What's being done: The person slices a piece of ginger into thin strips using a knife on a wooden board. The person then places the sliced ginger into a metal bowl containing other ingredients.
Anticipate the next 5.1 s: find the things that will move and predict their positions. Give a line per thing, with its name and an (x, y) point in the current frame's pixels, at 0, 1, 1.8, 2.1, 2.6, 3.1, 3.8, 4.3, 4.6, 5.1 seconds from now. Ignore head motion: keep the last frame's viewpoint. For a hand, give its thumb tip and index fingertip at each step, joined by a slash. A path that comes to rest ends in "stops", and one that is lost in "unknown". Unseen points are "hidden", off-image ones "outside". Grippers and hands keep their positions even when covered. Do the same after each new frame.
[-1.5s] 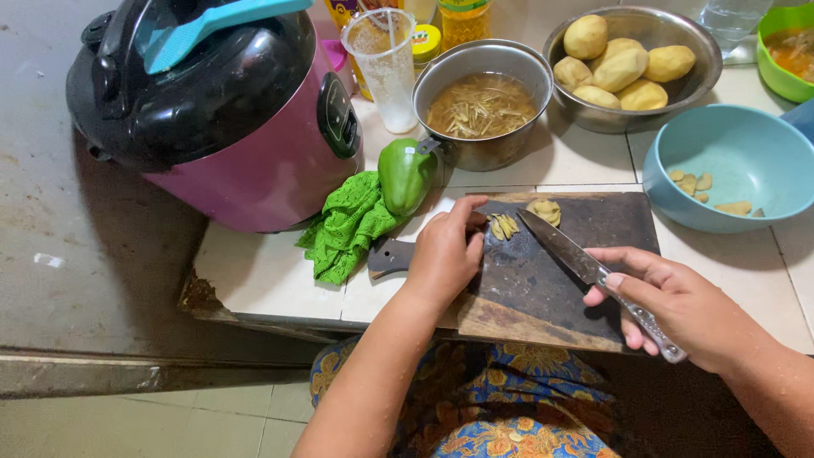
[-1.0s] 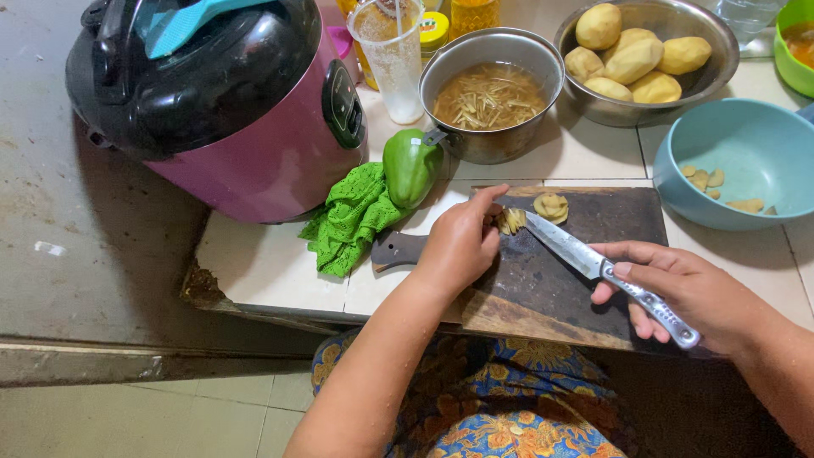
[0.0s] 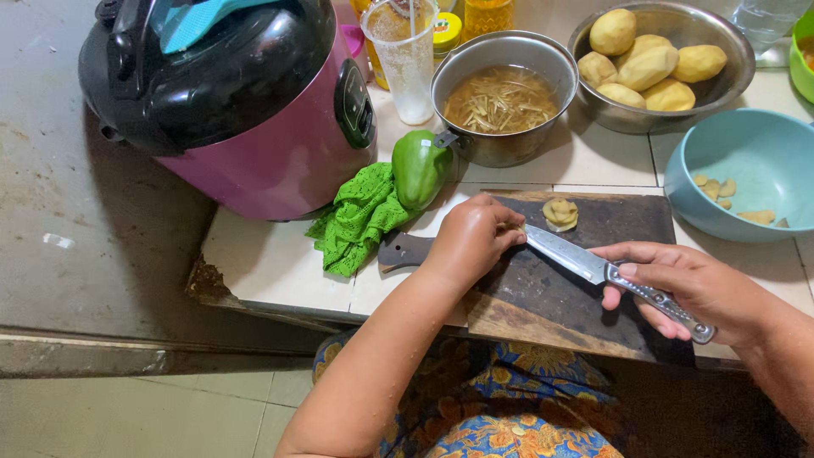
steel kitchen knife: (608, 272) (598, 159) (619, 207) (605, 254) (607, 268) (604, 275) (612, 193) (626, 192) (646, 227) (627, 277)
left hand: (523, 239)/(519, 220) (537, 110)/(533, 88) (505, 160)/(510, 146) (496, 240)/(500, 216) (499, 239)/(499, 218) (500, 238)/(496, 228) (513, 129)/(510, 121) (493, 100)/(504, 92) (556, 183)/(557, 168) (564, 231)/(561, 200)
right hand: (628, 273)/(591, 261) (619, 158)/(586, 141) (641, 213)/(608, 188) (614, 261)/(593, 241) (623, 273)/(598, 256) (625, 275)/(591, 259) (640, 189)/(598, 176) (651, 194)/(621, 175) (672, 234)/(642, 208) (637, 296)/(618, 259)

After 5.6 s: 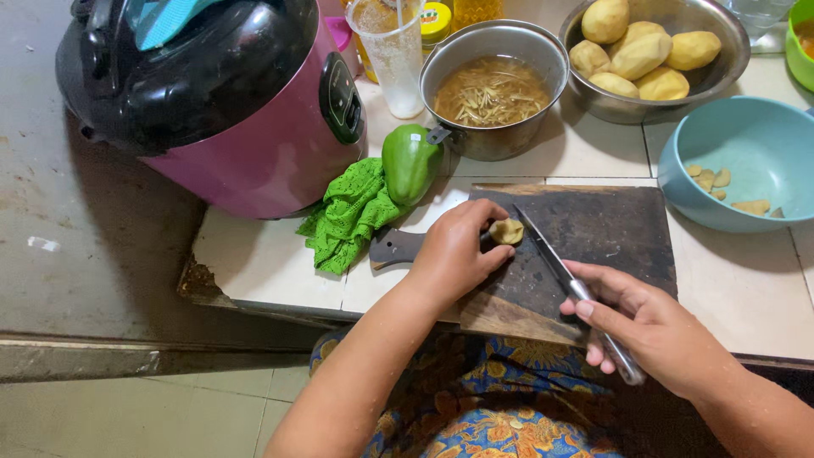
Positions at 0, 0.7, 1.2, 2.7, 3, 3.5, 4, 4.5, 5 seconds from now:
steel kitchen knife: (572, 286) (570, 294) (571, 293) (584, 291) (592, 290) (575, 294) (571, 298) (572, 296) (577, 292)
right hand: (586, 306)/(571, 272) (579, 316)/(563, 278) (581, 316)/(564, 277) (609, 298)/(573, 271) (608, 300)/(582, 272) (585, 316)/(566, 278) (580, 319)/(563, 278) (580, 313)/(563, 278) (586, 309)/(567, 270)

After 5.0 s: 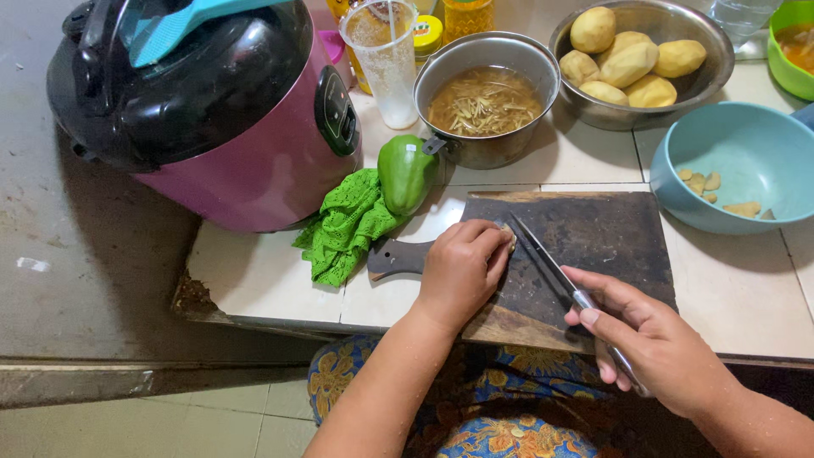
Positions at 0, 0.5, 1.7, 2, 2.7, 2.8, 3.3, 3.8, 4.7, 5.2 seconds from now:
steel kitchen knife: (579, 296) (571, 303) (572, 304) (571, 304) (569, 295) (568, 298) (555, 294) (566, 295) (559, 304) (562, 302)
right hand: (588, 313)/(568, 275) (583, 319)/(565, 279) (583, 323)/(566, 283) (582, 321)/(564, 281) (577, 308)/(560, 272) (576, 314)/(555, 272) (560, 304)/(541, 264) (569, 305)/(552, 265) (562, 318)/(542, 274) (574, 320)/(556, 281)

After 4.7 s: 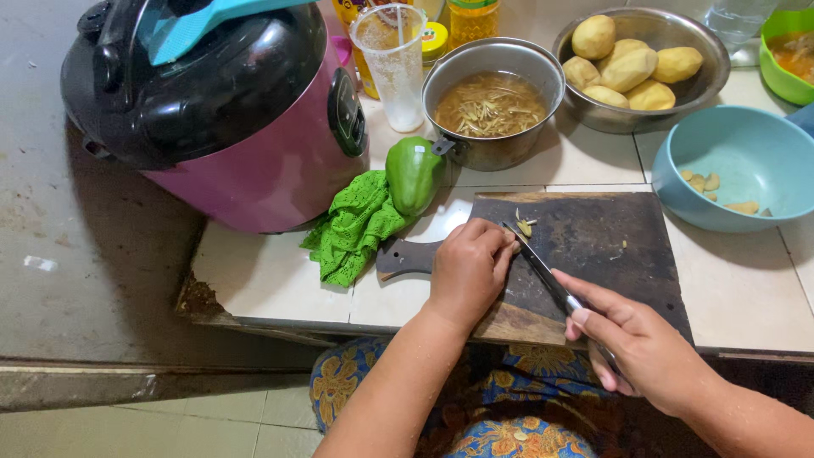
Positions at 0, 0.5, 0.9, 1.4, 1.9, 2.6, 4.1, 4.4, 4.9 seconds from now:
steel kitchen knife: (568, 302) (570, 300) (557, 289) (577, 300) (556, 292) (571, 305) (565, 304) (556, 291) (566, 295)
right hand: (572, 315)/(550, 273) (584, 318)/(564, 280) (563, 297)/(544, 261) (583, 315)/(563, 275) (562, 303)/(542, 264) (580, 317)/(559, 277) (570, 312)/(550, 274) (561, 300)/(543, 262) (571, 306)/(553, 269)

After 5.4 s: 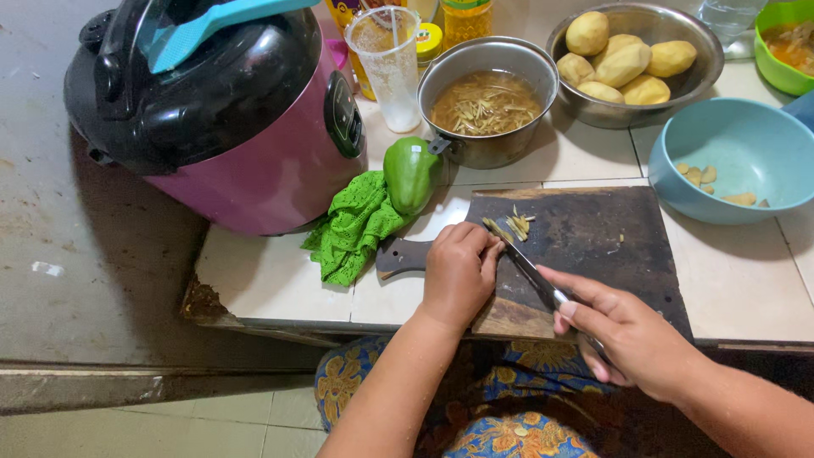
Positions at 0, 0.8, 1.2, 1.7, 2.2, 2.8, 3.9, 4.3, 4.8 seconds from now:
steel kitchen knife: (556, 296) (564, 303) (550, 291) (567, 304) (555, 295) (579, 299) (583, 186) (618, 234) (632, 245)
left hand: (499, 246)/(492, 247) (496, 248)/(491, 247) (496, 247)/(491, 246) (496, 248)/(489, 248) (493, 247)/(487, 246) (497, 248)/(490, 246) (497, 243)/(491, 233) (490, 241)/(485, 217) (516, 251)/(499, 196)
right hand: (559, 308)/(539, 269) (567, 313)/(547, 274) (552, 301)/(532, 264) (573, 318)/(553, 279) (558, 305)/(536, 268) (588, 326)/(568, 282) (606, 188)/(581, 174) (640, 233)/(612, 223) (646, 250)/(626, 235)

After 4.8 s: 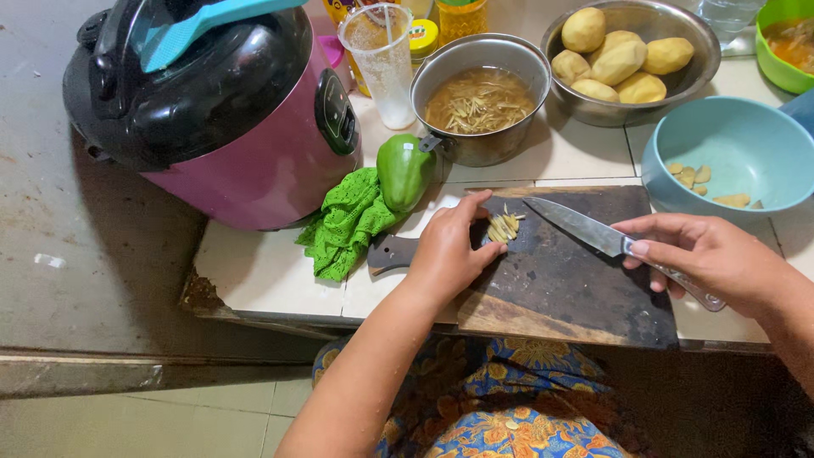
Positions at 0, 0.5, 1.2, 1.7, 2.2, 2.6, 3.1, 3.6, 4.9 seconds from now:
steel kitchen knife: (622, 244) (601, 246) (607, 247) (612, 248) (600, 251) (605, 216) (563, 133) (583, 141) (630, 258)
stack of ginger slices: (502, 228) (506, 224) (506, 225) (509, 228) (512, 232) (512, 189) (497, 90) hidden hidden
left hand: (504, 248)/(487, 194) (505, 249)/(492, 198) (512, 242)/(503, 205) (511, 239)/(507, 212) (509, 239)/(508, 218) (507, 197)/(505, 174) (505, 100)/(494, 79) (475, 93)/(475, 87) (478, 78)/(485, 68)
right hand: (635, 249)/(618, 233) (606, 246)/(592, 234) (618, 246)/(601, 237) (623, 242)/(604, 240) (608, 245)/(591, 239) (623, 211)/(592, 200) (574, 129)/(553, 121) (595, 139)/(575, 125) (656, 268)/(633, 242)

